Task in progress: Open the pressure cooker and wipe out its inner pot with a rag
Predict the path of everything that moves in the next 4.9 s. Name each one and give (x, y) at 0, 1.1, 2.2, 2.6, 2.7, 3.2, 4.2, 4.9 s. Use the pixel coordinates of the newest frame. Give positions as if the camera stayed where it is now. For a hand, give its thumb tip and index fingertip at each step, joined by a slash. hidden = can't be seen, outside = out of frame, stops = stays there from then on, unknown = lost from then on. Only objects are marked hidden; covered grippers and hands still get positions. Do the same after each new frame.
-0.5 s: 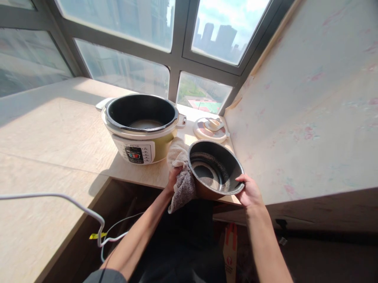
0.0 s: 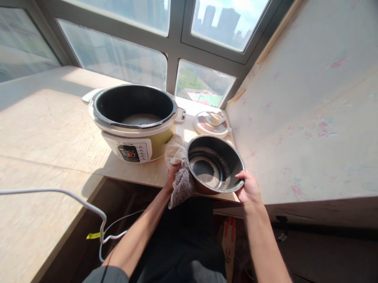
black metal inner pot: (214, 165) (215, 164) (215, 163) (216, 156) (217, 156) (212, 158) (213, 159) (217, 167)
beige and gray rag: (179, 171) (185, 179) (186, 182) (188, 168) (191, 170) (182, 176) (180, 172) (186, 185)
left hand: (180, 161)/(180, 160) (191, 180)/(188, 179) (193, 179)/(188, 179) (187, 154)/(186, 155) (191, 158)/(188, 157) (188, 173)/(186, 171) (184, 168)/(183, 165) (189, 178)/(182, 167)
right hand: (235, 176)/(238, 170) (230, 176)/(235, 174) (226, 148)/(223, 142) (237, 157)/(238, 153) (238, 159)/(240, 157) (226, 180)/(232, 170) (228, 152)/(227, 143) (236, 181)/(243, 174)

